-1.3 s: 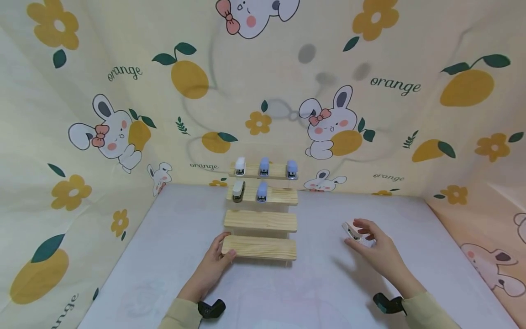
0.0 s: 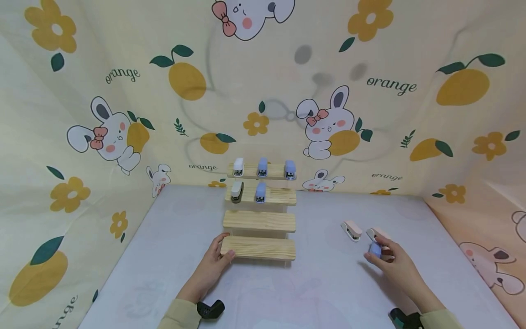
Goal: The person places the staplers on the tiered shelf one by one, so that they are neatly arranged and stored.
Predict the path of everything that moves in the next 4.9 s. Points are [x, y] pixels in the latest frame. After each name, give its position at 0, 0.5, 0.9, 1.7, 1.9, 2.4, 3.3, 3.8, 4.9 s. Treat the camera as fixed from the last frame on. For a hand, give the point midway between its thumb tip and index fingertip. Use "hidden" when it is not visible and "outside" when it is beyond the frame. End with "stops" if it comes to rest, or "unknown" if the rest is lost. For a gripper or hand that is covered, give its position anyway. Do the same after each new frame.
blue mini stapler: [374, 251] [374, 253] [370, 256] [356, 239] [350, 235] [338, 224] [320, 211] [310, 207] [289, 196]
right hand: [374, 246] [374, 248] [372, 249] [357, 234] [352, 230] [339, 222] [321, 208] [312, 203] [290, 193]

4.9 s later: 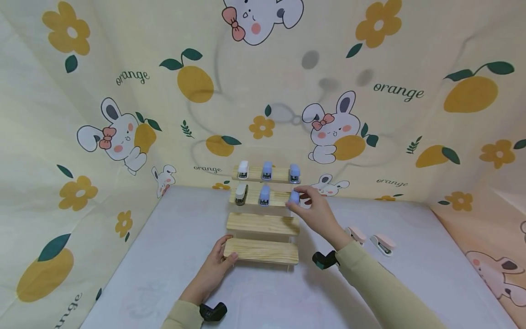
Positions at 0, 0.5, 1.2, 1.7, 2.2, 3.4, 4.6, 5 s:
right hand: [294, 197] [297, 194] [307, 200] [340, 215] [355, 225] [351, 232] [353, 236] [348, 235]

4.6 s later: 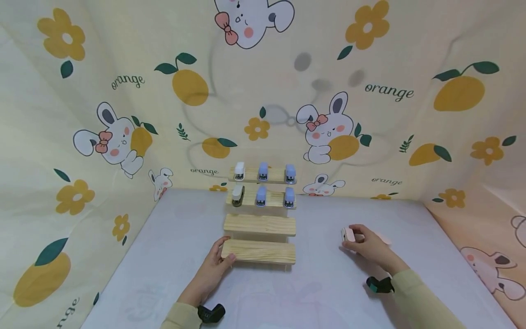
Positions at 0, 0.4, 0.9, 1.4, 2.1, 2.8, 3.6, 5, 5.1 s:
pink mini stapler: [348, 237] [341, 236] [323, 228] [299, 227] [257, 230] [235, 221] stops
right hand: [350, 235] [344, 234] [326, 228] [301, 227] [261, 230] [239, 222] [240, 221] [330, 225] [338, 225]

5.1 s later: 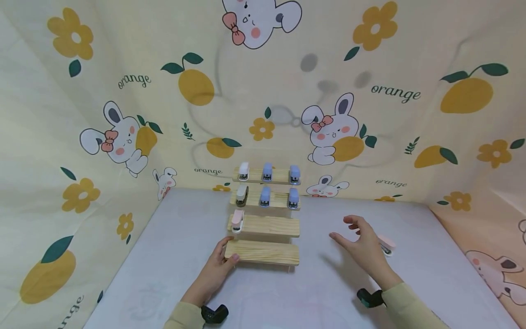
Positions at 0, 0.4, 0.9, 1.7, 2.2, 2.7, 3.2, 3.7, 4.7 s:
pink mini stapler: [386, 244] [386, 244] [386, 244] [383, 241] [382, 244] [376, 245] [355, 239] [333, 240] [308, 235]
right hand: [342, 226] [367, 226] [381, 230] [377, 236] [383, 240] [378, 239] [357, 236] [336, 239] [310, 235]

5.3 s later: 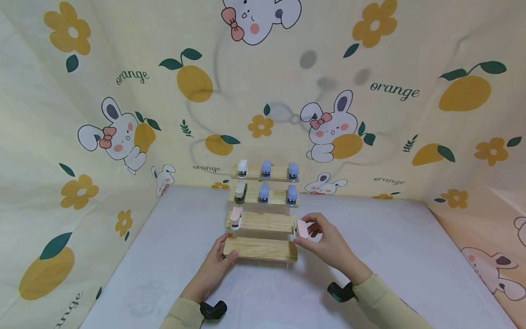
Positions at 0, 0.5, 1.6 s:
pink mini stapler: [301, 230] [281, 230] [263, 216]
right hand: [302, 230] [284, 229] [268, 219]

